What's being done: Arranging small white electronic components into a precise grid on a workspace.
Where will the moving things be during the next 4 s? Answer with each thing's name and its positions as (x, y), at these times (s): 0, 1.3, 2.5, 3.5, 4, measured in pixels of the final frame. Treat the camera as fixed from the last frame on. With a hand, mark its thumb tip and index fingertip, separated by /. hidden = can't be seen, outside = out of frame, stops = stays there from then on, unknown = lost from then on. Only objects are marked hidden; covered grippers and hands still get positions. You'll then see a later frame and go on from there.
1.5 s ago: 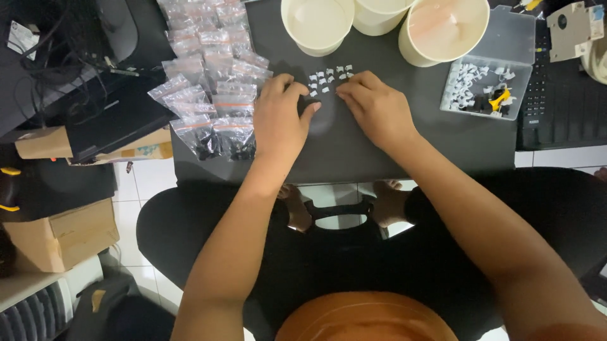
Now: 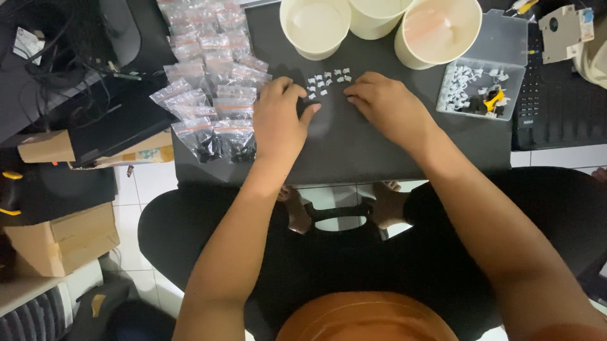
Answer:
small white electronic component: hidden hidden (333, 92) (333, 91) (326, 103)
left hand: (313, 105)/(304, 99) (313, 106)/(304, 99) (313, 107)/(304, 98) (314, 101)/(306, 100) (322, 102)/(318, 105)
right hand: (354, 97)/(349, 92) (342, 99)/(339, 92) (338, 96)/(334, 89) (340, 92)/(338, 90) (332, 103)/(329, 105)

